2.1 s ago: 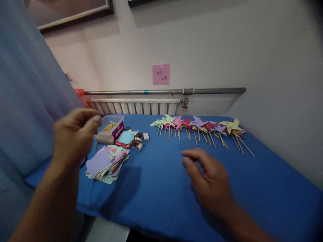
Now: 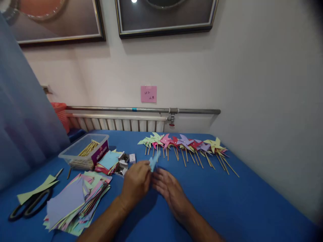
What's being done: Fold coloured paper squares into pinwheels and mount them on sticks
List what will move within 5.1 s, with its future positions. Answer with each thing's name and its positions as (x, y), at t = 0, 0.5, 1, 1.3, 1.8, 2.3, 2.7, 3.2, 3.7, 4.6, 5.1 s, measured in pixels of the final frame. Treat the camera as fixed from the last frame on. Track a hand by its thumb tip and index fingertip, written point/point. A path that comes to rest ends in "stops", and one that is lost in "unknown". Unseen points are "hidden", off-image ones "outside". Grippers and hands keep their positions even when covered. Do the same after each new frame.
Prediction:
light blue paper square: (154, 161) (162, 177) (157, 181) (157, 182) (158, 184) (157, 183) (157, 182) (158, 183) (157, 177) (152, 183) (152, 186)
left hand: (147, 169)/(151, 171) (152, 172)/(151, 173) (154, 172)/(148, 176) (154, 172)/(148, 175) (156, 174)/(149, 177) (153, 174)/(148, 175) (150, 171)/(147, 175) (151, 175)/(152, 177) (156, 176)/(151, 178) (152, 175)/(147, 172) (153, 177)/(149, 172)
right hand: (163, 170)/(155, 170) (162, 170)/(158, 170) (159, 173)/(155, 173) (157, 174)/(155, 174) (157, 175)/(155, 177) (156, 174)/(154, 177) (156, 175)/(153, 178) (156, 175)/(154, 178) (158, 173)/(156, 173) (154, 179)/(151, 180) (153, 181)/(149, 179)

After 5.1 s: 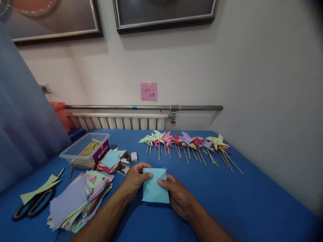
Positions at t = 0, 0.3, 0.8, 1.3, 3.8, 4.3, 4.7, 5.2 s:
light blue paper square: (155, 185) (155, 185) (158, 179) (155, 183) (157, 182) (157, 183) (156, 183) (158, 179)
left hand: (156, 175)/(151, 170) (155, 174)/(151, 170) (149, 170)/(147, 167) (150, 169)/(148, 170) (149, 170)/(152, 166) (151, 176)/(153, 178) (151, 176)/(152, 179) (155, 171)/(152, 169)
right hand: (156, 180)/(151, 177) (156, 178)/(151, 177) (157, 174)/(153, 174) (155, 176)/(152, 177) (157, 172)/(154, 178) (153, 176)/(153, 181) (153, 177)/(153, 179) unknown

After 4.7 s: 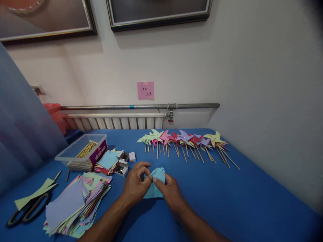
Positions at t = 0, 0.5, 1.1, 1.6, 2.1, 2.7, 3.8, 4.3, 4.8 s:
light blue paper square: (154, 183) (156, 178) (153, 181) (153, 190) (153, 181) (153, 176) stops
left hand: (149, 176)/(150, 178) (153, 171)/(150, 169) (154, 175)/(149, 168) (153, 187)/(155, 178) (153, 173)/(149, 167) (157, 177)/(153, 170) stops

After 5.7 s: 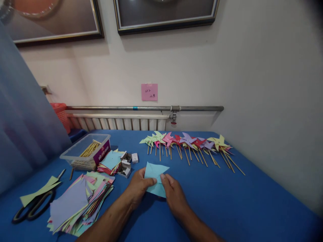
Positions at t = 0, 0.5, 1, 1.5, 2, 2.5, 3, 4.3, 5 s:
left hand: (159, 182)/(159, 174) (157, 179)/(156, 173) (158, 176)/(156, 174) (160, 179)/(156, 173) (160, 180)/(157, 174) (155, 170)/(150, 172) (149, 170)/(152, 173) (156, 175)/(161, 177) (154, 175)/(160, 174)
right hand: (159, 172)/(161, 186) (161, 172)/(159, 183) (158, 173)/(157, 184) (157, 175)/(159, 183) (155, 178)/(158, 181) (154, 181)/(158, 185) (155, 181)/(160, 187) (159, 175)/(159, 179) (161, 173)/(161, 179)

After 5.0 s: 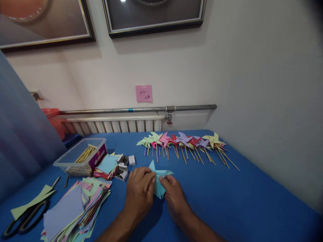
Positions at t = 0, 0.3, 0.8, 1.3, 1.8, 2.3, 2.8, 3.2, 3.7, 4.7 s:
light blue paper square: (159, 179) (156, 178) (153, 183) (154, 188) (153, 188) (152, 184) (153, 178) (152, 178) (154, 180) (157, 179)
left hand: (151, 176)/(156, 175) (153, 175)/(147, 166) (154, 182)/(151, 174) (157, 188)/(157, 178) (154, 188)/(155, 178) (154, 182)/(152, 173) (157, 180)/(153, 171) (155, 180)/(153, 172) (156, 181)/(153, 174) (148, 175)/(153, 177)
right hand: (157, 174)/(158, 180) (156, 174)/(158, 179) (154, 176)/(155, 175) (155, 186)/(150, 176) (155, 185)/(153, 179) (154, 184)/(154, 178) (155, 178)/(157, 174) (153, 179)/(154, 178) (155, 181)/(157, 183) (154, 180)/(156, 183)

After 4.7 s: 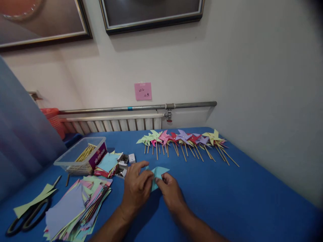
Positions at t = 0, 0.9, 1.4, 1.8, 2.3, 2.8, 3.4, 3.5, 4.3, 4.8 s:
light blue paper square: (156, 177) (159, 176) (159, 177) (154, 179) (154, 178) (153, 179) (153, 185) (153, 185) (154, 174) (151, 175)
left hand: (147, 173)/(153, 175) (150, 175)/(156, 177) (151, 177)/(157, 177) (147, 169)/(146, 168) (158, 180)/(153, 175) (155, 179)/(151, 174) (152, 186)/(156, 177) (154, 187)/(156, 178) (159, 177)/(156, 172) (156, 178)/(153, 175)
right hand: (153, 178)/(156, 181) (154, 175)/(153, 177) (155, 174)/(155, 177) (156, 174)/(155, 178) (154, 175)/(156, 181) (152, 176)/(154, 180) (156, 186)/(150, 171) (155, 186)/(149, 172) (156, 176)/(159, 169) (153, 175)/(156, 173)

